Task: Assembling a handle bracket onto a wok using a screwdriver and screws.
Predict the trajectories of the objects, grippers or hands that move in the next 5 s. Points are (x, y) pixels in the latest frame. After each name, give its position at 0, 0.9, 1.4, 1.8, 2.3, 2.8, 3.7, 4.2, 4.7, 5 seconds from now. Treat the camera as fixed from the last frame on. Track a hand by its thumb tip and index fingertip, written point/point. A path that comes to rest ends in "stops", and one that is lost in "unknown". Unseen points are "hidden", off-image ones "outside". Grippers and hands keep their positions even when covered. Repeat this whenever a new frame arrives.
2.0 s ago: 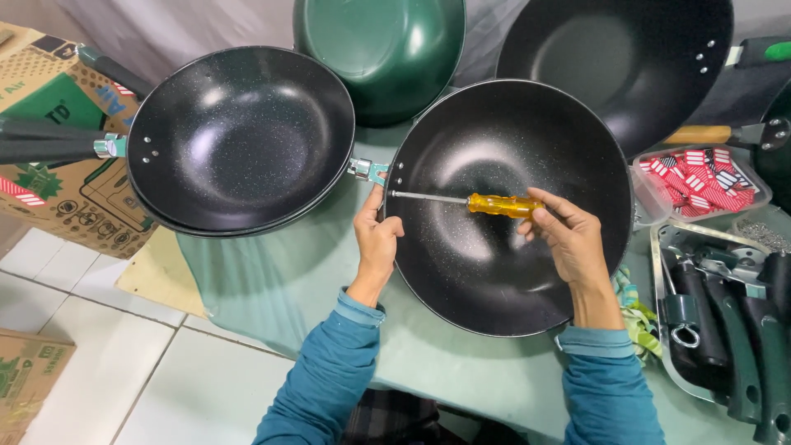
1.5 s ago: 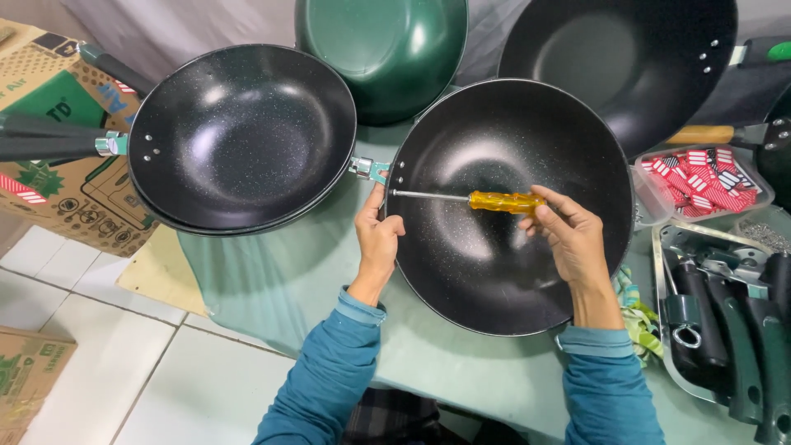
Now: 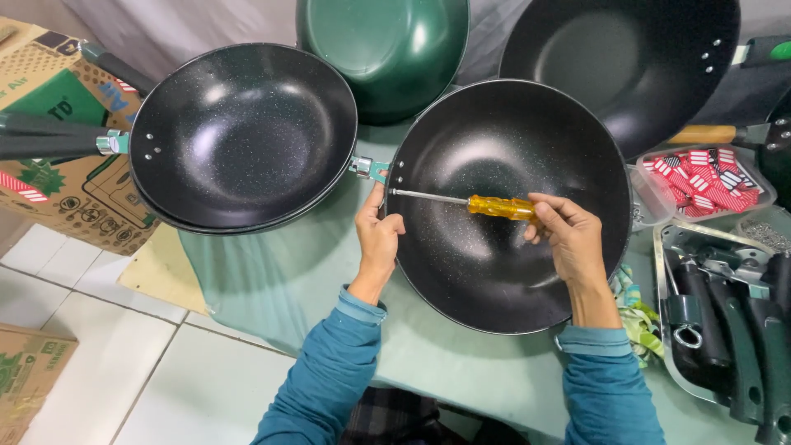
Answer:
black speckled wok with metal bracket: (508, 206) (508, 207) (507, 207) (507, 207) (507, 207) (505, 206) (507, 211) (503, 240) (494, 255) (499, 256)
yellow-handled screwdriver: (483, 205) (483, 205) (481, 205) (481, 205) (481, 206) (481, 205) (492, 215) (530, 247) (706, 307) (665, 310)
left hand: (403, 228)/(387, 168) (402, 228)/(385, 169) (401, 228)/(385, 168) (402, 228)/(385, 168) (403, 227)/(386, 167) (400, 227)/(384, 168) (404, 231)/(388, 167) (399, 261)/(381, 197) (390, 267)/(379, 202) (397, 258)/(390, 192)
right hand: (538, 206)/(533, 196) (535, 204)/(531, 194) (534, 205)/(527, 196) (531, 205)/(525, 197) (530, 207)/(526, 198) (531, 207)/(527, 195) (540, 205)/(529, 197) (569, 245)/(566, 228) (709, 341)/(717, 337) (642, 339)/(656, 327)

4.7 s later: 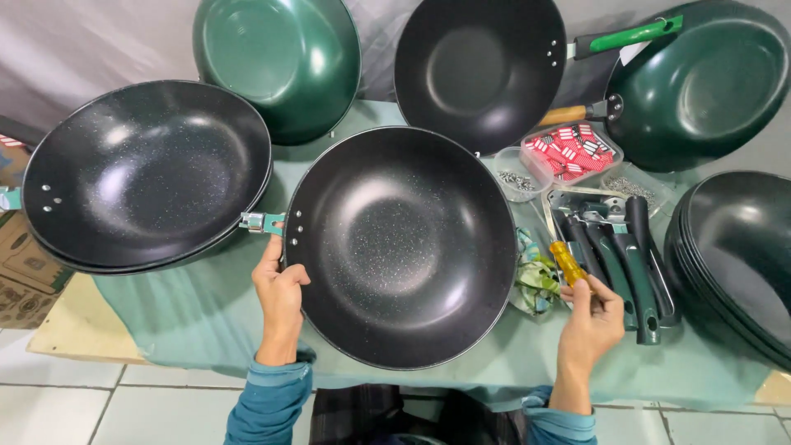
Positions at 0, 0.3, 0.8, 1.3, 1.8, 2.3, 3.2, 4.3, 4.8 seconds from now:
black speckled wok with metal bracket: (400, 247) (405, 247) (413, 268) (410, 277) (435, 211) (401, 197) (376, 214) (364, 217) (361, 217)
yellow-handled screwdriver: (561, 253) (540, 264) (542, 270) (544, 280) stops
black wok handle: (586, 253) (586, 253) (586, 253) (586, 253) (586, 253) (586, 253) (586, 253) (645, 242) (588, 200)
left hand: (305, 278)/(285, 219) (310, 268)/(294, 207) (315, 228)/(325, 173) (367, 165)/(401, 143) (451, 102)/(476, 90) (476, 163)/(464, 86) (459, 227)/(454, 160) (453, 240)/(485, 166) (452, 243)/(480, 165)
right hand: (584, 283)/(590, 279) (542, 296)/(551, 283) (517, 234)/(532, 213) (497, 217)/(498, 182) (511, 263)/(537, 209) (467, 276)/(482, 234) (587, 288)/(593, 267) (698, 265)/(721, 246) (636, 206)/(636, 183)

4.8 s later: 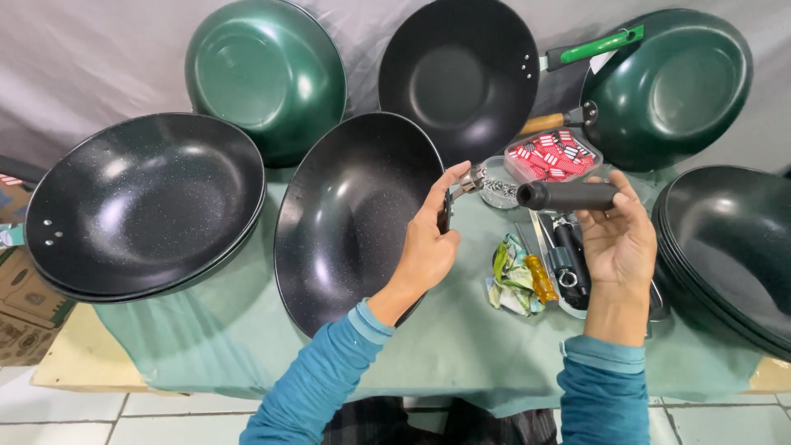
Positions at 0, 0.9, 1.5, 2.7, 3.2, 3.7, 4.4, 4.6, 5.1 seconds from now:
black wok handle: (571, 195) (571, 145) (570, 147) (564, 143) (541, 164) (548, 166) (560, 154) (548, 156) (536, 157)
left hand: (446, 241)/(467, 167) (451, 242)/(473, 171) (453, 242)/(474, 170) (453, 239)/(467, 169) (451, 237)/(464, 166) (451, 238)/(465, 166) (451, 239)/(467, 170) (453, 241)/(469, 170) (448, 238)/(484, 163)
right hand: (616, 197)/(614, 177) (633, 110)/(626, 97) (632, 110)/(622, 100) (587, 123)/(603, 102) (569, 148)/(552, 142) (580, 159)/(566, 138) (581, 145)/(597, 112) (555, 150)/(579, 110) (529, 153)/(540, 125)

